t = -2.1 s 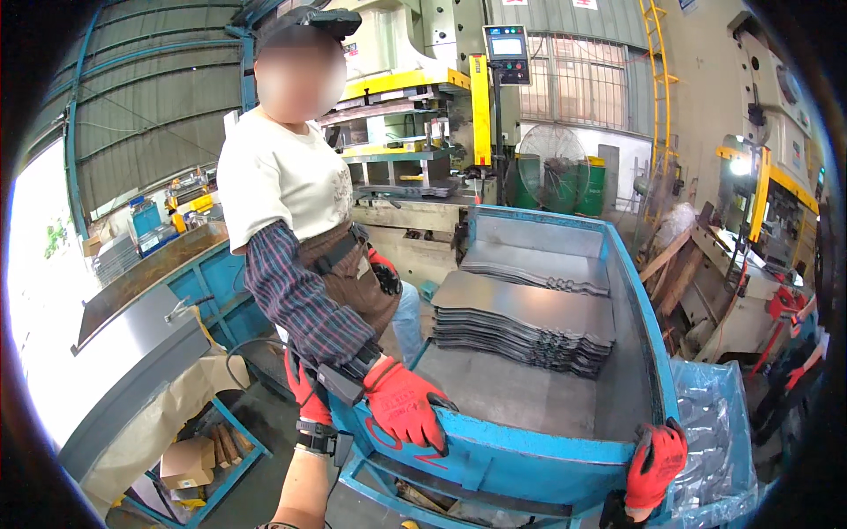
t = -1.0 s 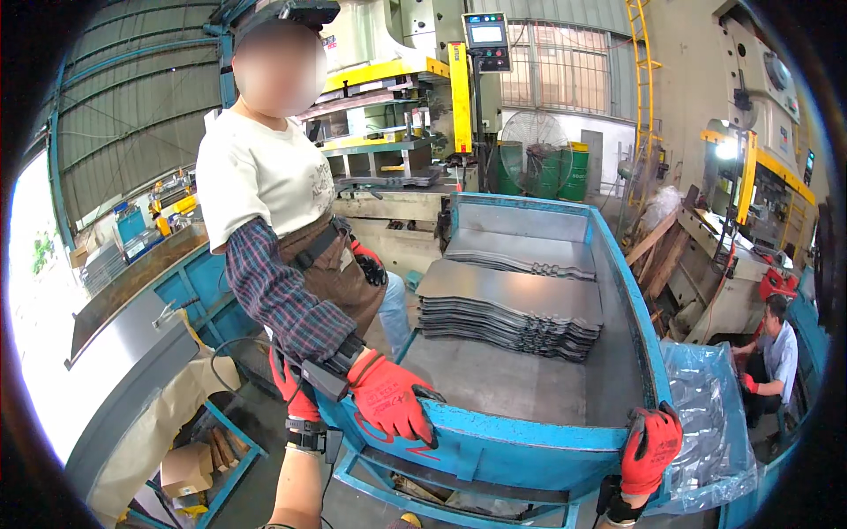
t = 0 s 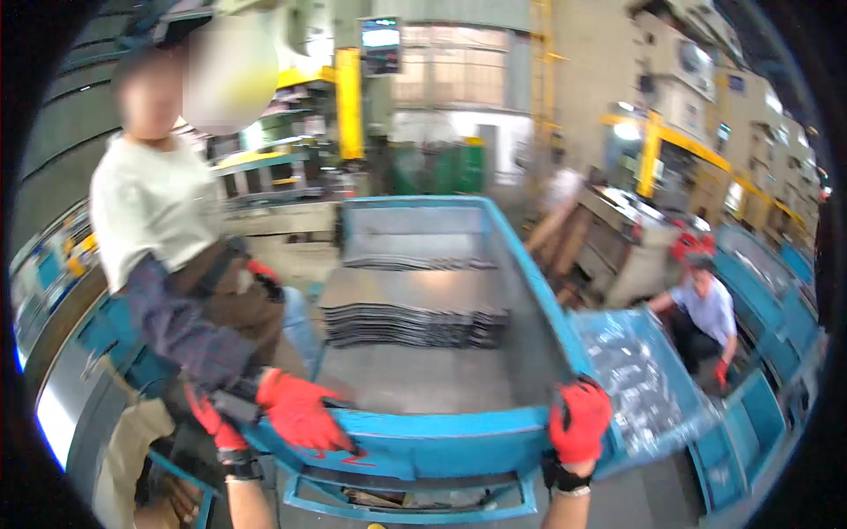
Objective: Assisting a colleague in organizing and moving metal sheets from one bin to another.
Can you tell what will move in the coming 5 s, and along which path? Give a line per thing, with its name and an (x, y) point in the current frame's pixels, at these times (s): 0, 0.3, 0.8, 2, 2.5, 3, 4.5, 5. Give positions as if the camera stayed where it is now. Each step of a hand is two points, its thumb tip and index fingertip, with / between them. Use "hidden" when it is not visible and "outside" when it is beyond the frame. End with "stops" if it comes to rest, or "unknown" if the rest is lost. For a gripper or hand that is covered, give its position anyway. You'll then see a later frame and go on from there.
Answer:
left hand: (207, 389)/(196, 375) (213, 388)/(203, 374) (208, 388)/(199, 373) (227, 381)/(210, 365) (221, 382)/(207, 367) stops
right hand: (557, 407)/(563, 391) (566, 409)/(569, 383) (673, 357)/(689, 327) (608, 387)/(604, 359) (608, 389)/(607, 359) (609, 391)/(608, 361) (613, 392)/(602, 370) (613, 391)/(600, 371)

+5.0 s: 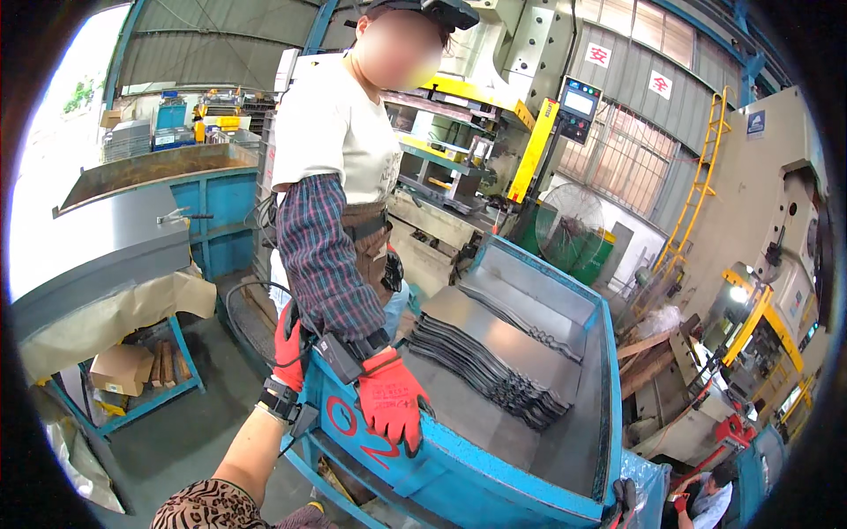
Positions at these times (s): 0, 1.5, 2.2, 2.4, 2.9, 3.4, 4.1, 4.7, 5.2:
left hand: (299, 321)/(293, 300) (297, 319)/(292, 300) (297, 323)/(292, 302) (300, 322)/(295, 299) (297, 321)/(290, 299) (300, 323)/(293, 302) (289, 319)/(284, 301) (345, 284)/(343, 270) (347, 294)/(347, 282)
right hand: (623, 505)/(621, 487) (620, 505)/(623, 487) (627, 504)/(627, 487) (624, 507)/(625, 489) (634, 512)/(634, 490) (681, 491)/(675, 466) (626, 499)/(617, 485) (622, 504)/(619, 490) (617, 514)/(621, 499)

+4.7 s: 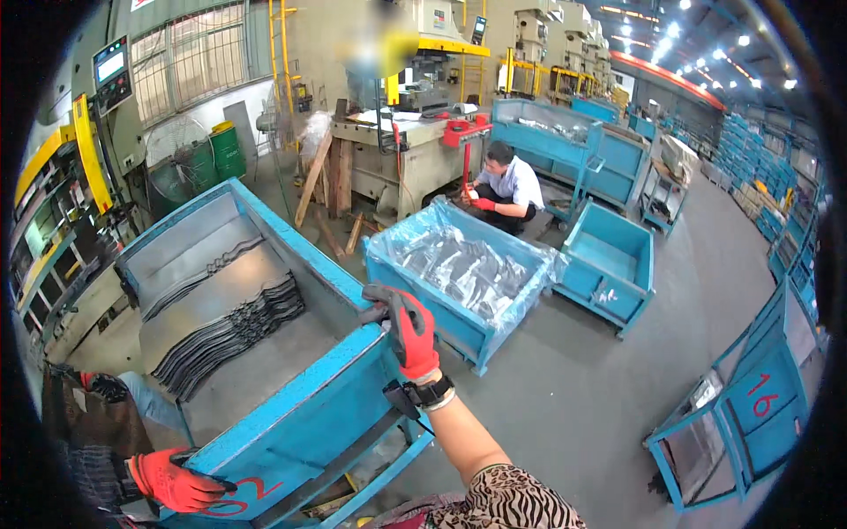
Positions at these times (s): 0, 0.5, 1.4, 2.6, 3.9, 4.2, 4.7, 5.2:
left hand: (108, 446)/(99, 439) (117, 448)/(109, 441) outside outside outside stops
right hand: (391, 299)/(374, 293) (403, 306)/(388, 294) (418, 313)/(408, 290) (415, 313)/(406, 291) (394, 322)/(387, 304) (380, 329)/(375, 307) (386, 323)/(381, 301) (390, 326)/(380, 304)

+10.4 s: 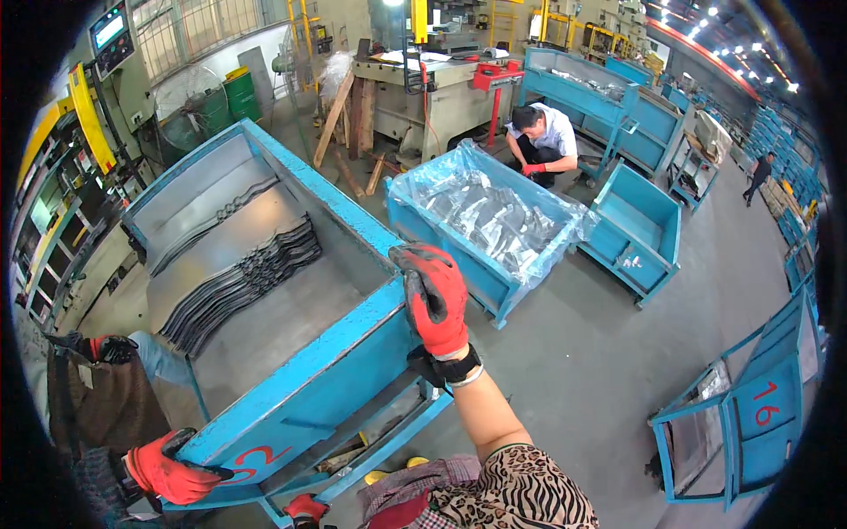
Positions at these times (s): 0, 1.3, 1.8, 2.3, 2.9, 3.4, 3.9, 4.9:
right hand: (406, 284)/(403, 254) (422, 272)/(408, 255) (425, 270)/(409, 253) (426, 272)/(412, 253) (422, 271)/(408, 253) (424, 268)/(410, 252) (424, 269)/(410, 252) (436, 268)/(422, 247)

